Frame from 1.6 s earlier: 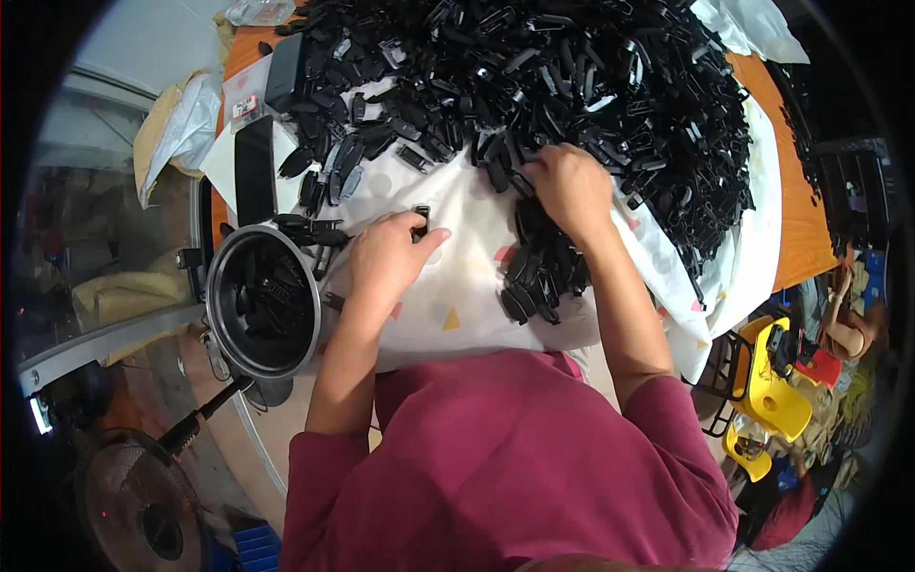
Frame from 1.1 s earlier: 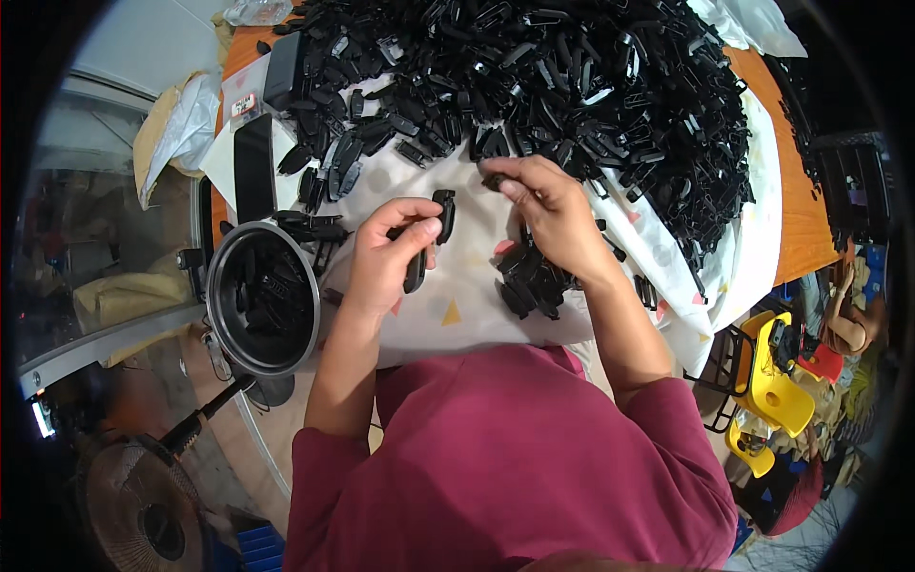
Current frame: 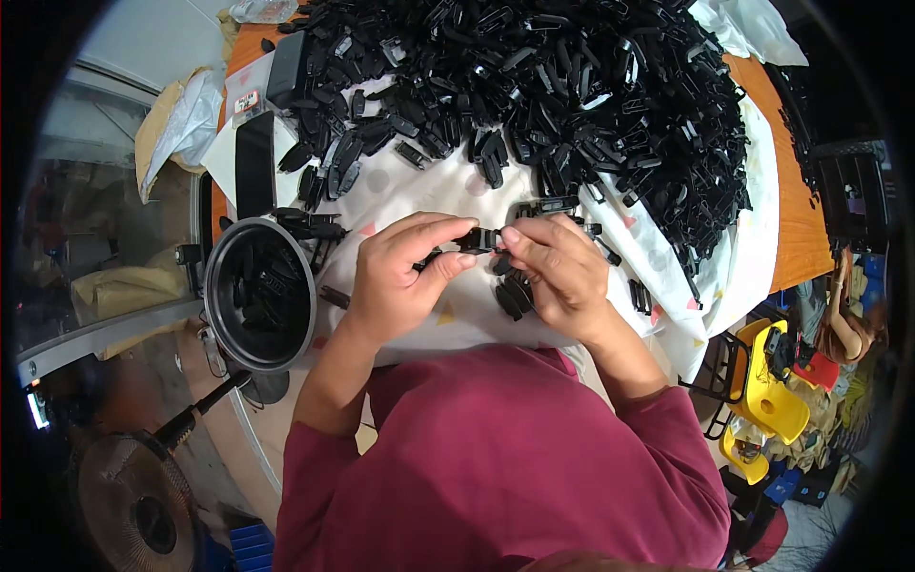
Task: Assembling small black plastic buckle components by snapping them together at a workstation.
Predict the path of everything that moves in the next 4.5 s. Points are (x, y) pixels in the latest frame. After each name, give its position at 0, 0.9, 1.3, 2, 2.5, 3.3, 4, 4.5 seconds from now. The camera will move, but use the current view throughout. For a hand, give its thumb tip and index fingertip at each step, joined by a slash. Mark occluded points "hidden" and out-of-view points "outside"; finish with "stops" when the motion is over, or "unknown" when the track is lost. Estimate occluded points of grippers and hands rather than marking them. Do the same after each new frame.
black plastic buckle: (426, 260) (461, 294) hidden hidden hidden hidden hidden hidden
black buckle body: hidden hidden hidden (445, 210) (491, 214) (499, 231) (497, 243) (489, 242)
black buckle frame: hidden hidden hidden (539, 186) (555, 205) (528, 227) (521, 242) (504, 255)
left hand: (471, 259)/(471, 224) (483, 245)/(492, 219) (270, 268)/(255, 253) (447, 220)/(446, 193) (499, 239)/(493, 193) (507, 252)/(504, 209) (495, 263)/(497, 229) (490, 256)/(486, 221)
right hand: (525, 256)/(511, 234) (500, 256)/(504, 223) (527, 200)/(533, 178) (538, 190)/(537, 141) (538, 225)/(571, 150) (549, 228)/(545, 226) (533, 232)/(532, 240) (514, 240)/(512, 243)

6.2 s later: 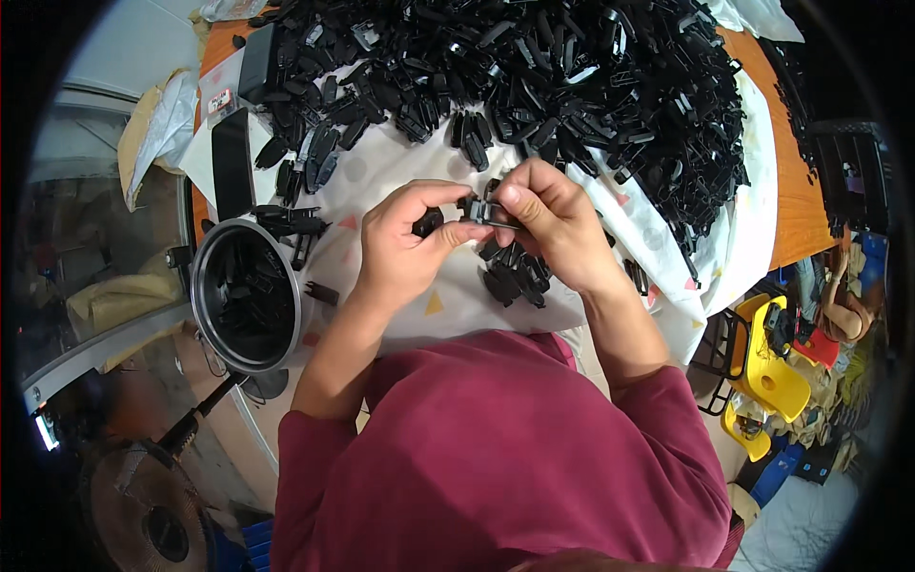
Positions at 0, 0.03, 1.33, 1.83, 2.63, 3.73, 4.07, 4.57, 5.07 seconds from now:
black buckle body: (426, 222) (426, 225) (454, 264) hidden hidden hidden hidden hidden hidden
black buckle body: hidden hidden hidden hidden (470, 145) (481, 181) (462, 227) hidden hidden
black buckle frame: hidden hidden hidden hidden (548, 133) (495, 193) (485, 235) hidden hidden
black buckle body: hidden hidden hidden hidden hidden (443, 138) (443, 138) (443, 138) (428, 174)
left hand: (476, 230)/(464, 189) (477, 232)/(466, 190) (467, 217)/(472, 194) (439, 144)/(449, 127) (467, 150)/(469, 117) (476, 202)/(475, 174) (446, 231)/(452, 210) (319, 218)/(304, 198) (422, 189)/(416, 171)
right hand: (504, 189)/(495, 195) (505, 187)/(498, 195) (490, 224)/(493, 206) (512, 201)/(504, 184) (524, 161)/(536, 118) (502, 218)/(500, 183) (477, 245)/(477, 225) (523, 186)/(535, 173) (529, 171)/(539, 159)

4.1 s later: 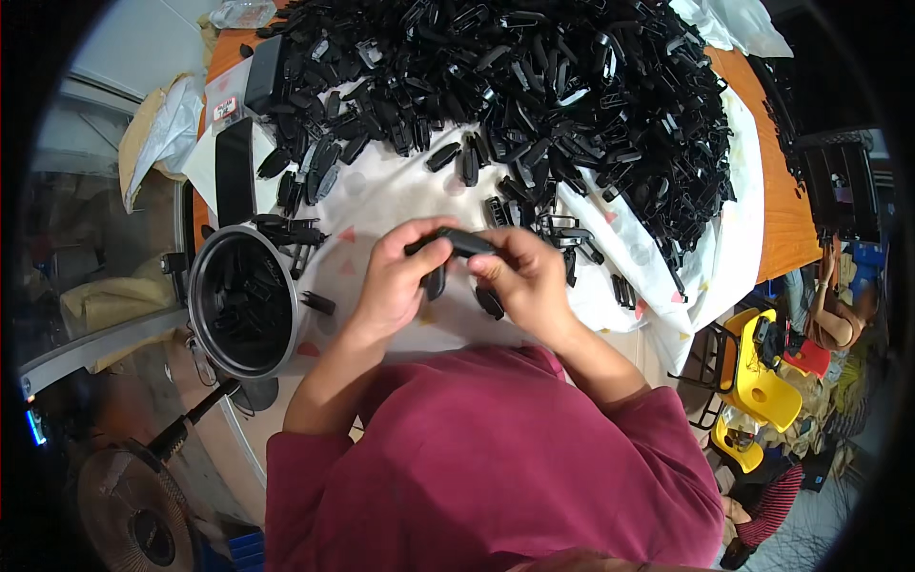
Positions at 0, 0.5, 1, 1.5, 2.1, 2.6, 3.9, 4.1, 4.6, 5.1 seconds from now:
black buckle body: (443, 156) (443, 156) (430, 188) (409, 205) (479, 226) (478, 229) (451, 226) (447, 233) (444, 268) hidden
black buckle frame: hidden hidden hidden (522, 215) (497, 219) (489, 235) hidden hidden hidden hidden
black buckle frame: hidden hidden hidden hidden hidden hidden (510, 223) (513, 228) (489, 228) hidden
left hand: (445, 243)/(451, 224) (323, 226)/(310, 205) (422, 203)/(417, 186) (398, 209)/(400, 172) (480, 248)/(477, 209) (483, 253)/(477, 214) (492, 235)/(490, 196) (489, 242)/(488, 206) (454, 216)/(467, 198) (469, 167)/(449, 159)
right hand: (474, 258)/(474, 239) (519, 204)/(530, 192) (525, 190)/(535, 179) (516, 229)/(539, 224) (524, 197)/(503, 188) (494, 230)/(500, 234) (509, 244)/(518, 208) (520, 250)/(521, 211) (482, 241)/(486, 214) (466, 242)/(483, 228)

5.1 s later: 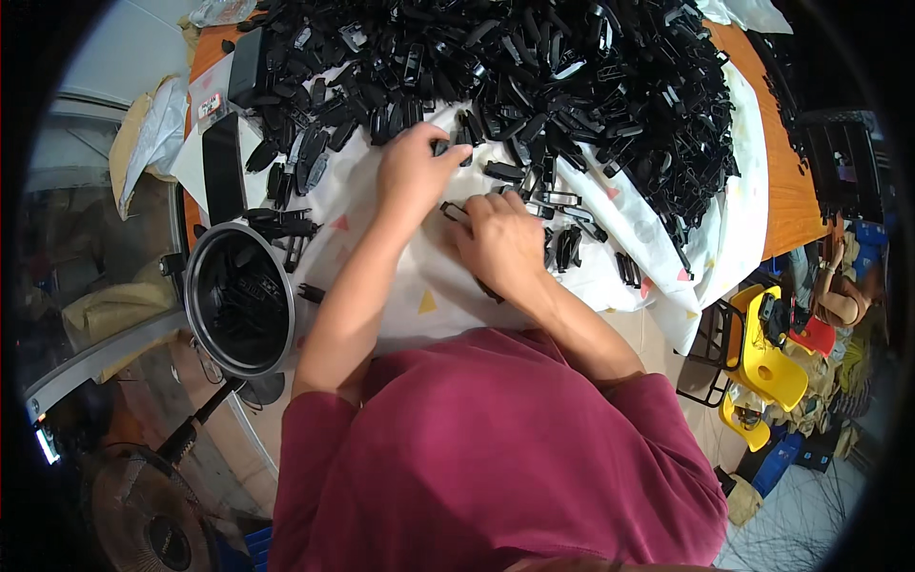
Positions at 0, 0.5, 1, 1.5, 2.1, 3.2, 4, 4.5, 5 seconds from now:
black buckle body: hidden (468, 168) (467, 191) (472, 188) hidden hidden hidden hidden hidden
black buckle frame: (456, 213) (497, 164) (492, 193) (503, 204) hidden hidden hidden hidden hidden
black buckle body: hidden hidden hidden hidden hidden (487, 206) (466, 163) (453, 196) (439, 210)
black buckle body: (505, 172) (505, 172) (505, 172) (505, 172) (505, 172) (505, 172) (504, 171) (498, 199) (489, 198)
black buckle frame: hidden hidden hidden hidden hidden hidden (557, 199) (531, 184) (516, 199)
left hand: (458, 148)/(437, 142) (460, 175)/(448, 147) (472, 205)/(467, 165) (475, 193)/(480, 171) (250, 245)/(230, 234) (485, 221)/(484, 181) (496, 168)/(495, 157) (492, 212)/(484, 183) (489, 219)/(487, 177)
right hand: (459, 226)/(476, 210) (494, 180)/(501, 164) (510, 202)/(498, 172) (498, 220)/(498, 186) (552, 192)/(538, 180) (524, 224)/(519, 198) (555, 206)/(562, 190) (550, 195)/(549, 170) (542, 224)/(525, 186)

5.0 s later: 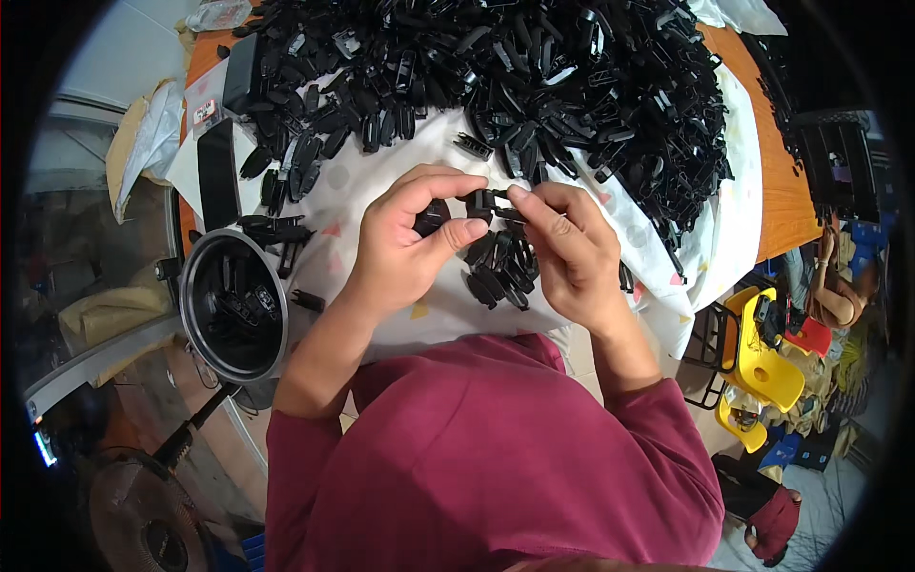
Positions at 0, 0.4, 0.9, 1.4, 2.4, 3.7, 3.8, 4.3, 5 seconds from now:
black buckle body: (473, 146) (473, 146) (480, 150) (466, 173) (485, 205) (419, 207) (440, 186) hidden hidden
black buckle frame: hidden hidden hidden (522, 210) (519, 187) hidden hidden hidden hidden
black buckle body: hidden hidden hidden hidden hidden hidden hidden (480, 163) (484, 220)
black buckle frame: hidden hidden hidden hidden hidden (480, 193) (486, 197) (548, 178) (503, 225)
left hand: (480, 226)/(477, 183) (473, 210)/(471, 180) (469, 156)/(468, 141) (468, 189)/(464, 163) (484, 221)/(483, 195) (418, 156)/(424, 166) (451, 144)/(444, 144) (477, 178)/(471, 168) (481, 232)/(487, 203)
right hand: (534, 230)/(515, 192) (509, 236)/(499, 201) (560, 203)/(563, 190) (529, 225)/(536, 214) (523, 189)/(515, 167) (470, 214)/(489, 190) (482, 208)/(500, 189) (544, 194)/(544, 176) (511, 241)/(502, 211)

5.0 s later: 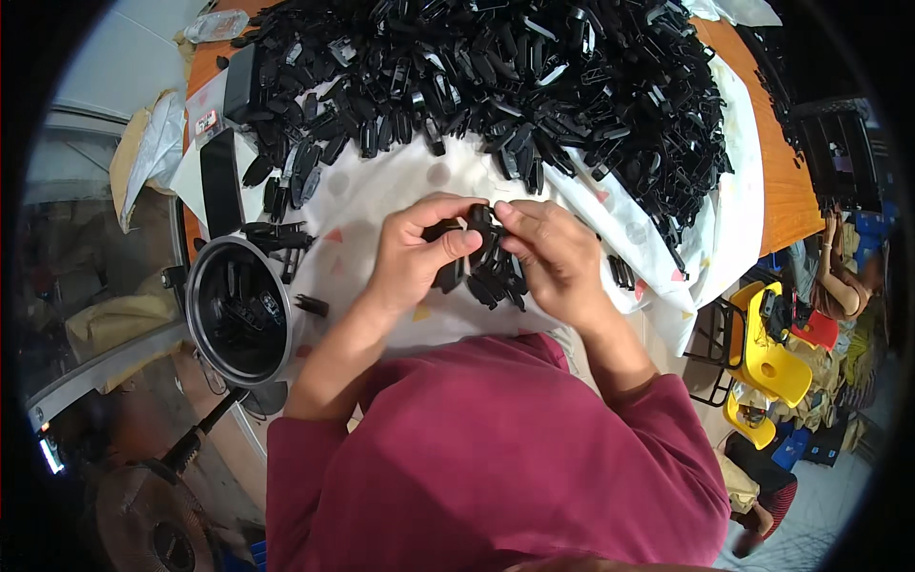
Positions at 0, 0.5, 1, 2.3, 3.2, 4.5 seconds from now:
black buckle body: (480, 222) (419, 270) hidden hidden hidden hidden
black buckle frame: (499, 226) (439, 275) hidden hidden hidden hidden
black buckle frame: hidden hidden (561, 222) (513, 219) hidden hidden
black buckle frame: hidden hidden hidden hidden (562, 202) (539, 227)
left hand: (478, 234)/(483, 205) (385, 266)/(395, 244) (404, 206)/(390, 191) (494, 242)/(492, 200) (491, 174)/(495, 172) (503, 228)/(513, 198)
right hand: (508, 241)/(497, 212) (465, 278)/(467, 257) (562, 225)/(570, 222) (526, 235)/(527, 202) (542, 210)/(558, 200) (554, 212)/(552, 216)

